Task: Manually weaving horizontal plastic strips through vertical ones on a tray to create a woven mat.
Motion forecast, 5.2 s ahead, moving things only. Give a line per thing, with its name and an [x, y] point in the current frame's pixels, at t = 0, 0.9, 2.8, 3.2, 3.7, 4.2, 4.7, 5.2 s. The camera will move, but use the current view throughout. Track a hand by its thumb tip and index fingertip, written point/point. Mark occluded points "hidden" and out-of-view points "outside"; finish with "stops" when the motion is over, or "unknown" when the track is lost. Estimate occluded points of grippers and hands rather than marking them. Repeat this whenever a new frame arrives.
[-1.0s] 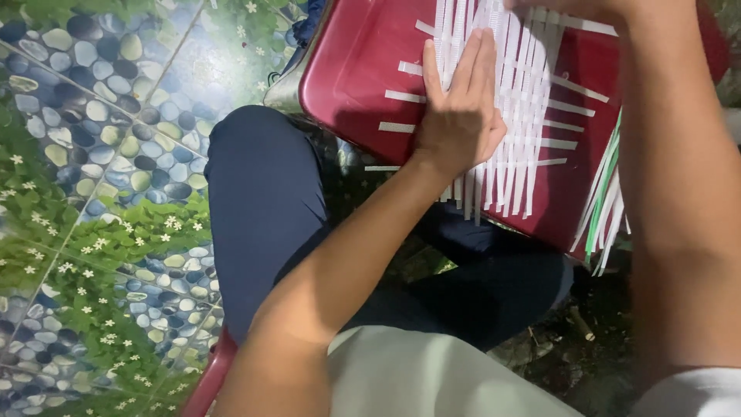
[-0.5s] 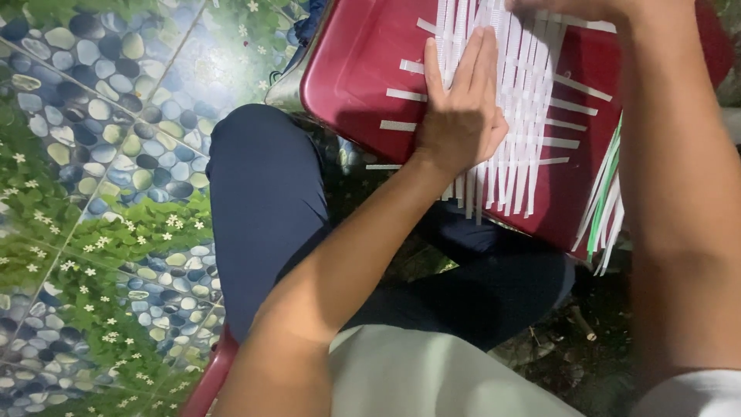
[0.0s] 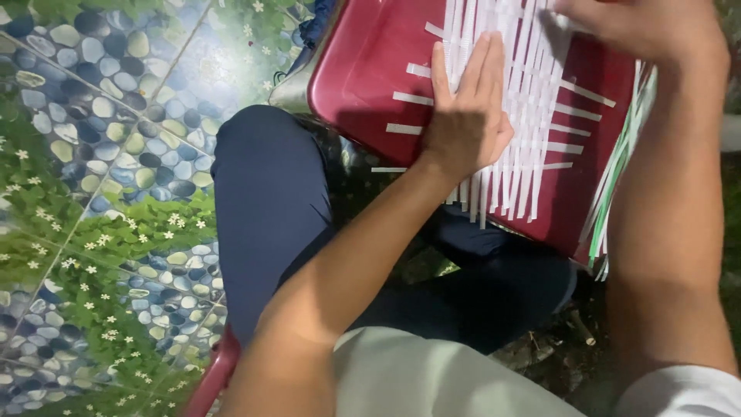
left hand: [501, 110]/[497, 46] [492, 108]/[503, 46] [497, 113]/[499, 44] [495, 110]/[500, 45] [492, 110]/[513, 44] [493, 110]/[504, 35] [492, 112]/[489, 40] [492, 111]/[497, 40]
right hand: [569, 14]/outside [595, 54]/[597, 46] unknown

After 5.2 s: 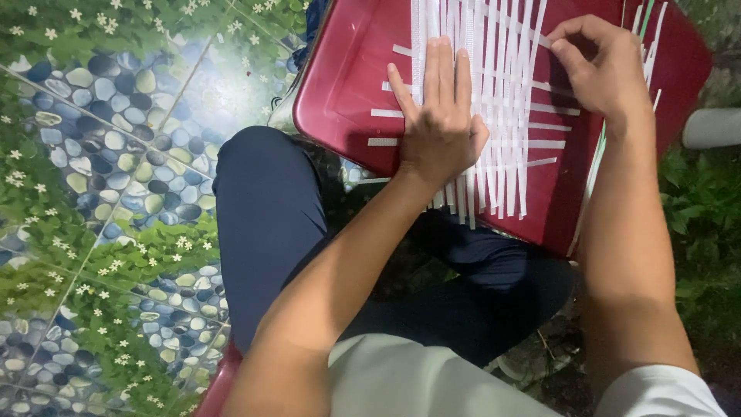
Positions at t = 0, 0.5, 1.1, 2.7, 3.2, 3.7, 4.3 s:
white plastic strip: [544, 42] [545, 56] [544, 45] hidden [616, 62] [605, 38] [590, 12]
right hand: [556, 42]/[551, 41] [543, 66]/[548, 50] [549, 50]/[546, 37] unknown

